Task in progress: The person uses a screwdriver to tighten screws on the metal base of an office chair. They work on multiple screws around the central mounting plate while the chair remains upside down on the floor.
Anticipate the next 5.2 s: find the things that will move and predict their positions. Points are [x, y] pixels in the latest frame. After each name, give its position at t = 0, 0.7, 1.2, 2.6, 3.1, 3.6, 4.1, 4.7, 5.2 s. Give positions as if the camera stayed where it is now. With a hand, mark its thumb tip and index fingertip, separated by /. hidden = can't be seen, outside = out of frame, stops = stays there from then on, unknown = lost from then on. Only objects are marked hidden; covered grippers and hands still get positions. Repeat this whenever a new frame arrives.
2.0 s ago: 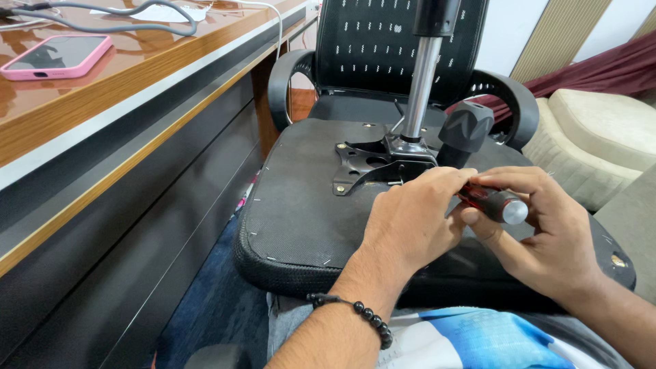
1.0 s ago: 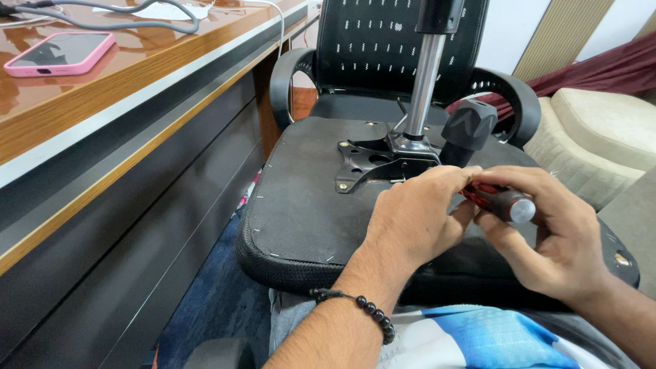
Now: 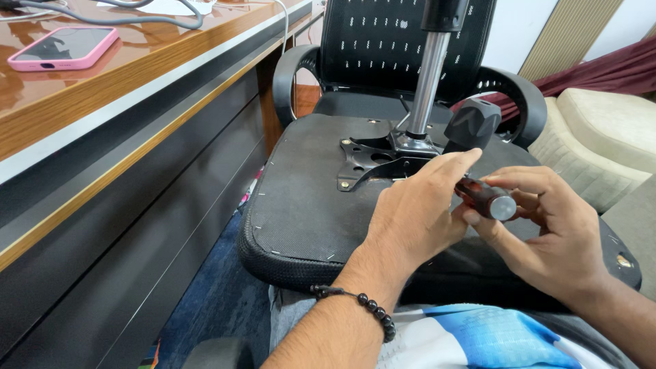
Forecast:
red and black screwdriver: [472, 191] [475, 191] [484, 187] [483, 191] [482, 191] [483, 194] [482, 194] [484, 194] [481, 188]
left hand: [468, 214]/[473, 150] [470, 199]/[472, 161] [472, 204]/[472, 164] [470, 201]/[473, 165] [468, 201]/[474, 168] [465, 201]/[473, 170] [466, 199]/[473, 168] [465, 201]/[476, 169] [462, 201]/[470, 170]
right hand: [476, 219]/[493, 181] [478, 214]/[489, 173] [479, 207]/[506, 174] [478, 214]/[488, 175] [479, 213]/[490, 174] [477, 214]/[490, 176] [476, 214]/[491, 177] [478, 213]/[509, 174] [481, 216]/[491, 175]

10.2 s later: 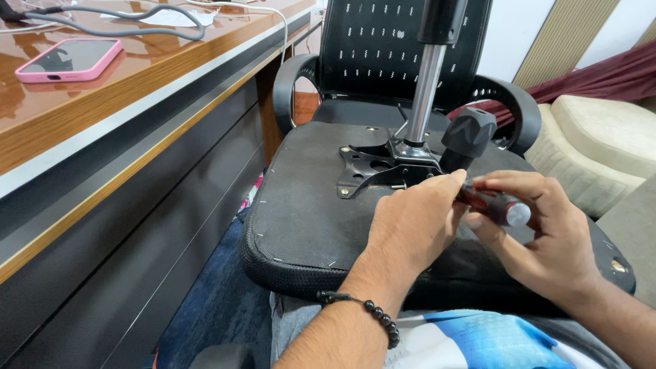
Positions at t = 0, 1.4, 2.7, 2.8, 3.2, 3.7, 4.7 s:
red and black screwdriver: [482, 200] [477, 202] [474, 202] [477, 201] [476, 203] [474, 214] [481, 206]
left hand: [464, 202]/[461, 174] [466, 210]/[462, 178] [461, 207]/[463, 172] [462, 210]/[458, 174] [464, 214]/[463, 174] [457, 227]/[467, 184] [460, 217]/[459, 198]
right hand: [475, 221]/[492, 181] [477, 224]/[486, 187] [473, 228]/[483, 188] [472, 222]/[497, 185] [472, 223]/[490, 187] [460, 235]/[480, 195] [468, 223]/[493, 191]

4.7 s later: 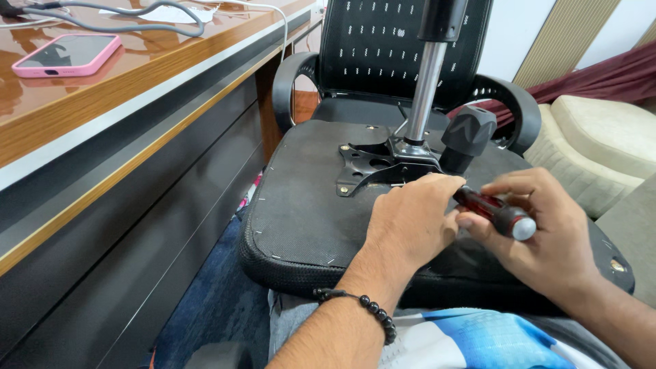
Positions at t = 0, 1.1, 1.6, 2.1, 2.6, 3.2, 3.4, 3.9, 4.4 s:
red and black screwdriver: [480, 205] [468, 206] [474, 211] [483, 205] [484, 202] [482, 207] [477, 212] [476, 217] [479, 219]
left hand: [459, 216]/[459, 197] [456, 210]/[461, 176] [468, 229]/[464, 180] [469, 215]/[461, 188] [471, 210]/[461, 177] [468, 217]/[463, 197] [470, 218]/[463, 196] [462, 225]/[461, 202] [460, 218]/[460, 207]
right hand: [467, 221]/[493, 190] [466, 234]/[471, 194] [468, 236]/[480, 197] [473, 224]/[495, 193] [479, 217]/[505, 188] [476, 227]/[489, 192] [480, 238]/[480, 204] [474, 243]/[484, 203] [469, 241]/[484, 204]

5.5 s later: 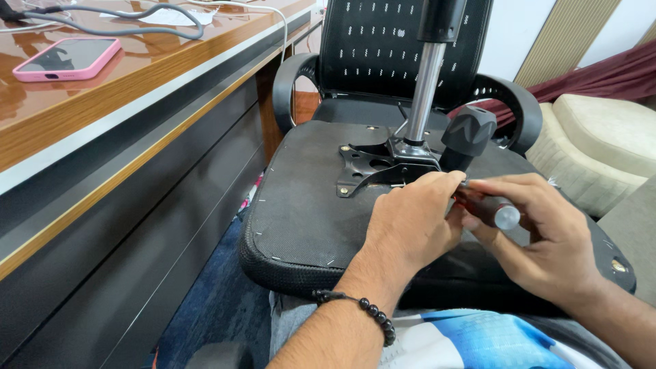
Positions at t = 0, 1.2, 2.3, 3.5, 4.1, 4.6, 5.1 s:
red and black screwdriver: [475, 202] [484, 212] [489, 210] [482, 209] [474, 209] [483, 208] [485, 217]
left hand: [460, 212]/[460, 180] [464, 225]/[466, 195] [466, 220]/[462, 191] [466, 221]/[472, 182] [464, 223]/[467, 176] [466, 220]/[467, 189] [475, 237]/[475, 197]
right hand: [478, 231]/[488, 196] [468, 234]/[492, 196] [471, 224]/[497, 199] [481, 234]/[489, 201] [457, 229]/[486, 194] [472, 227]/[495, 191] [468, 237]/[482, 201]

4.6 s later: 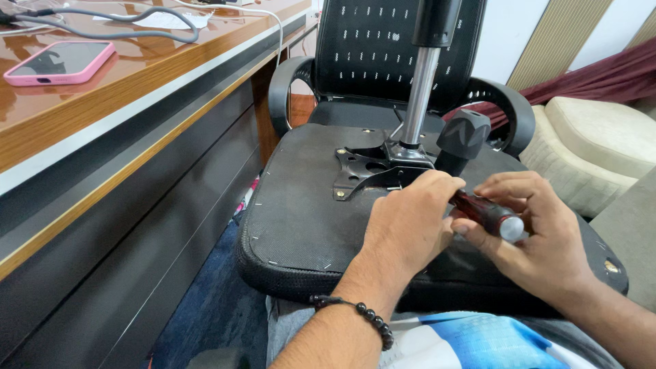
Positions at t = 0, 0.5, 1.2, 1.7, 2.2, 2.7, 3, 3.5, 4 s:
red and black screwdriver: [476, 208] [477, 217] [483, 210] [483, 212] [482, 216] [489, 209] [525, 185] [587, 130] [505, 147]
left hand: [459, 220]/[460, 188] [468, 236]/[467, 197] [466, 218]/[466, 185] [458, 222]/[461, 196] [460, 221]/[464, 185] [453, 212]/[416, 166] [432, 206]/[389, 176] [441, 200]/[392, 179] [447, 180]/[398, 180]
right hand: [465, 226]/[487, 190] [461, 236]/[474, 201] [470, 232]/[485, 192] [465, 229]/[499, 202] [468, 238]/[499, 209] [461, 217]/[472, 189] [506, 165]/[494, 177] [598, 120]/[580, 117] [502, 125]/[480, 139]

